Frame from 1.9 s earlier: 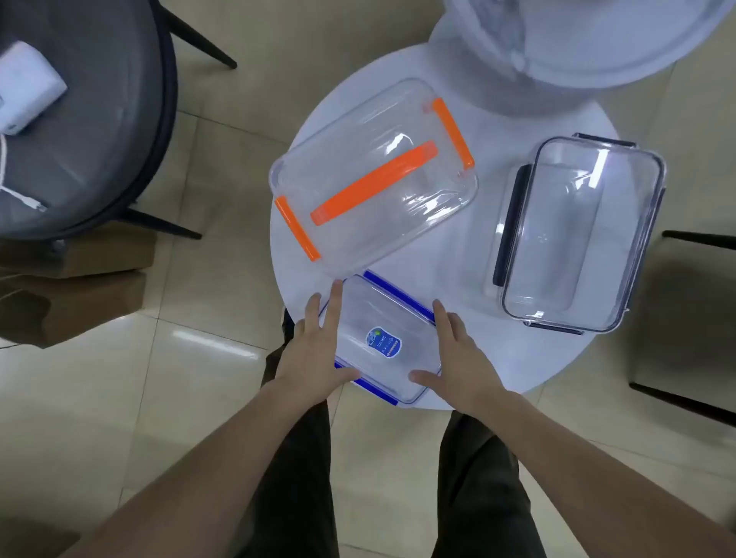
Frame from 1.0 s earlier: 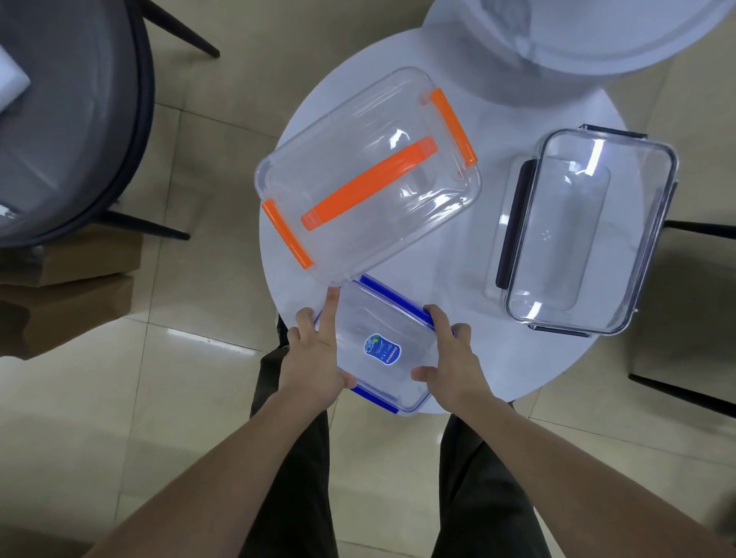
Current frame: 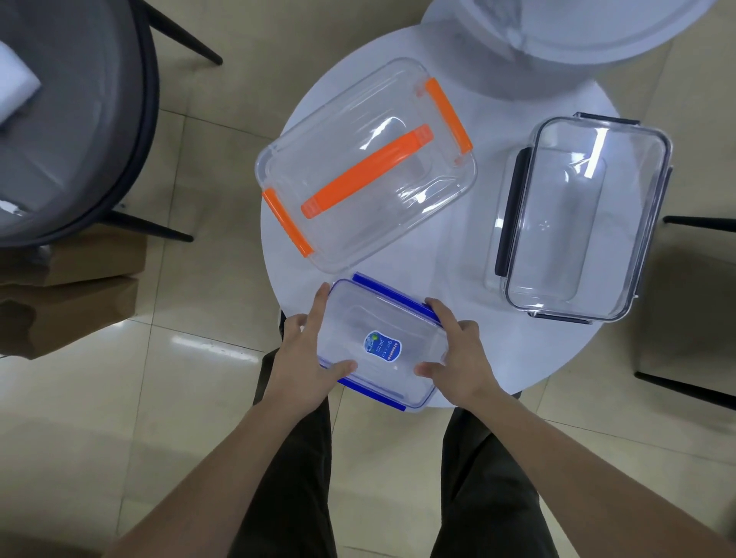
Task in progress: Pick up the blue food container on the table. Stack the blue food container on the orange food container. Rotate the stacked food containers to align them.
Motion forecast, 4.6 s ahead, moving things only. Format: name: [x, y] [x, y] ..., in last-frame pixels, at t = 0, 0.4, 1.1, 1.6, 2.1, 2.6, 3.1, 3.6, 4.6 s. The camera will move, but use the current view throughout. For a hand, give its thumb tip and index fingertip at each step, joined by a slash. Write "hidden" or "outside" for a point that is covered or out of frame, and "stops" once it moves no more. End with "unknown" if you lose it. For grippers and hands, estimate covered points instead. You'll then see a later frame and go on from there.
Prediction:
clear food container with blue clips: [382, 343] [395, 374] [421, 292] [400, 240] [373, 162] [357, 155] [344, 159] [371, 175] [372, 176]
clear food container with orange handle: [367, 169] [367, 169] [367, 169] [367, 169] [367, 169] [367, 169] [354, 177] [377, 190] [377, 191]
left hand: [355, 358]/[320, 285] [347, 371]/[321, 347] [327, 316]/[321, 297] [315, 280]/[296, 253] [299, 210]/[294, 195] [298, 193]/[291, 188] [277, 189]/[276, 181] [300, 168]/[264, 161] [305, 181]/[278, 170]
right hand: [415, 364]/[427, 303] [438, 388]/[462, 319] [511, 272]/[530, 210] [491, 207]/[490, 191] [452, 104]/[450, 106] [435, 83]/[430, 108] [419, 96]/[417, 98] [449, 135]/[443, 133] [449, 113]/[442, 126]

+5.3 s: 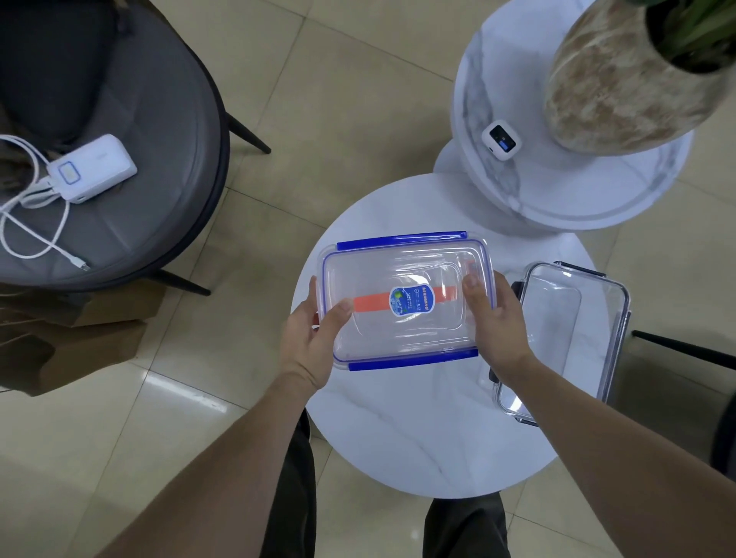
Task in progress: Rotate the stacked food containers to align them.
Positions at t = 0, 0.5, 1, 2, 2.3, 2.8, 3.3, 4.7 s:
clear food container with blue clips: [407, 301] [408, 300] [407, 300] [409, 314] [410, 332] [413, 362] [429, 380] [603, 412]
clear food container with orange handle: [401, 299] [402, 299] [402, 300] [401, 317] [396, 334] [397, 353] [411, 361] [593, 383]
left hand: [348, 299]/[344, 294] [347, 297]/[344, 295] [346, 297]/[345, 295] [355, 325]/[341, 298] [360, 350]/[341, 319] [354, 374]/[332, 326] [360, 390]/[335, 323] [549, 410]/[495, 321]
right hand: [468, 272]/[461, 272] [471, 271]/[462, 271] [470, 272]/[462, 271] [465, 281]/[458, 279] [466, 300]/[460, 284] [478, 340]/[475, 306] [499, 373]/[497, 325] [690, 424]/[684, 371]

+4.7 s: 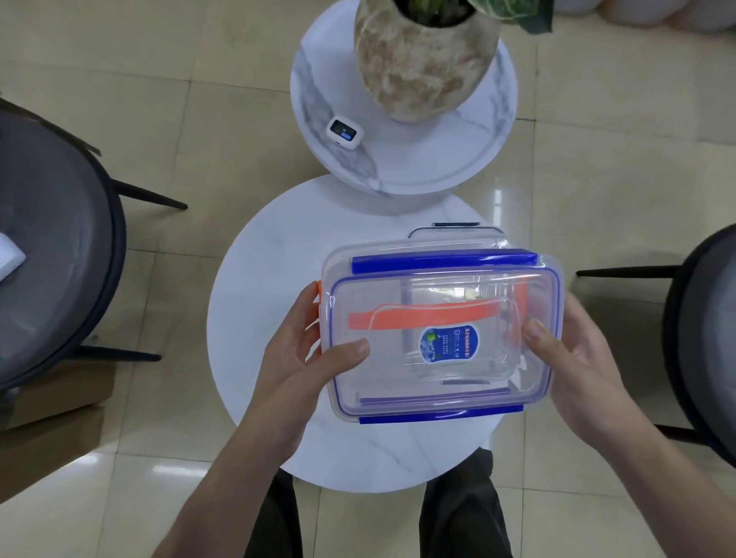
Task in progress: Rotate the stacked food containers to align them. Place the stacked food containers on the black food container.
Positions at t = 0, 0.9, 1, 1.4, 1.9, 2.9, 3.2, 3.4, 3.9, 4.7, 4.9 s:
clear food container with blue clips: [444, 341] [507, 323] [508, 321] [512, 326] [517, 316] [527, 304] [515, 294] [512, 293] [513, 291] stops
clear food container with orange handle: [424, 316] [488, 306] [489, 304] [490, 308] [493, 307] [504, 304] [493, 296] [491, 294] [491, 294] [486, 292] [485, 291]
left hand: [370, 351]/[339, 289] [444, 319]/[399, 264] [443, 317]/[398, 263] [448, 323]/[400, 270] [460, 320]/[400, 269] [501, 364]/[438, 311] [497, 364]/[429, 315] [493, 362]/[429, 316] [479, 341]/[412, 311] [417, 310]/[396, 282] [428, 303]/[396, 282]
right hand: [523, 327]/[515, 282] [590, 316]/[574, 281] [598, 308]/[573, 278] [614, 316]/[567, 286] [609, 363]/[566, 312] [639, 266]/[577, 256] [618, 236]/[551, 236] [613, 234]/[549, 233] [628, 232]/[555, 229] [552, 346]/[545, 308] [555, 346]/[545, 309]

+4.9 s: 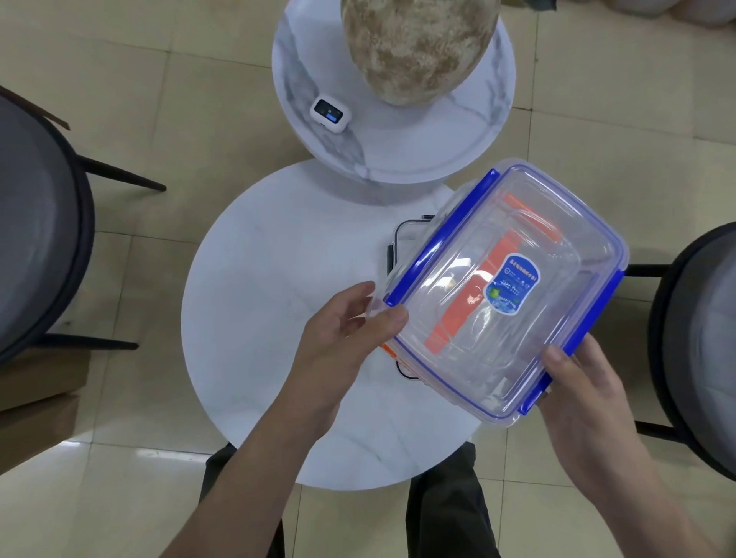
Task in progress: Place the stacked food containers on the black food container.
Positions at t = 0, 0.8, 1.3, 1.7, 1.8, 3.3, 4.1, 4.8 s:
clear food container with blue clips: [507, 291] [510, 289] [521, 282] [522, 281] [520, 280] [514, 276] [504, 277] [507, 277]
left hand: [411, 305]/[379, 279] [440, 379]/[400, 323] [468, 374]/[416, 327] [460, 371]/[415, 327] [458, 371]/[411, 325] [451, 358]/[410, 319] [461, 317]/[405, 265] [308, 368]/[321, 385]
right hand: [544, 353]/[535, 312] [558, 318]/[552, 278] [573, 299]/[555, 262] [571, 301]/[549, 266] [569, 299]/[546, 265] [566, 292]/[554, 264] [626, 287]/[625, 254] outside/[697, 371]

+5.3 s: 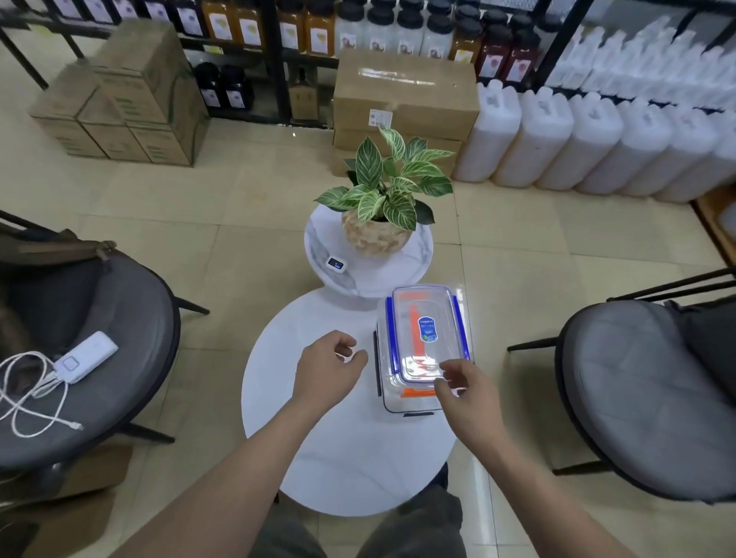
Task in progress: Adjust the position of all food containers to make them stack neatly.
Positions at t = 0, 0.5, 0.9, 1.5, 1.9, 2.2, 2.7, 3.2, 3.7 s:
clear food container with blue clips: [428, 335] [428, 335] [428, 335] [428, 335] [432, 331] [442, 325] [454, 309] [458, 299] [459, 299]
clear food container with orange handle: [416, 350] [416, 350] [416, 350] [416, 350] [422, 341] [430, 336] [441, 322] [445, 314] [445, 314]
clear food container with black clips: [412, 368] [412, 368] [412, 368] [412, 368] [417, 360] [425, 354] [434, 340] stops
left hand: [362, 351]/[355, 346] [360, 359]/[354, 354] [365, 349]/[360, 345] [379, 342]/[374, 337] [383, 343]/[377, 337] [389, 342]/[381, 336] [400, 333]/[389, 330] stops
right hand: [439, 383]/[437, 368] [400, 428]/[406, 424] [376, 409]/[372, 415] [381, 392]/[371, 398] [383, 392]/[375, 399] [398, 388]/[391, 397] [419, 377]/[414, 385] [428, 370]/[424, 377] [429, 369]/[426, 378]

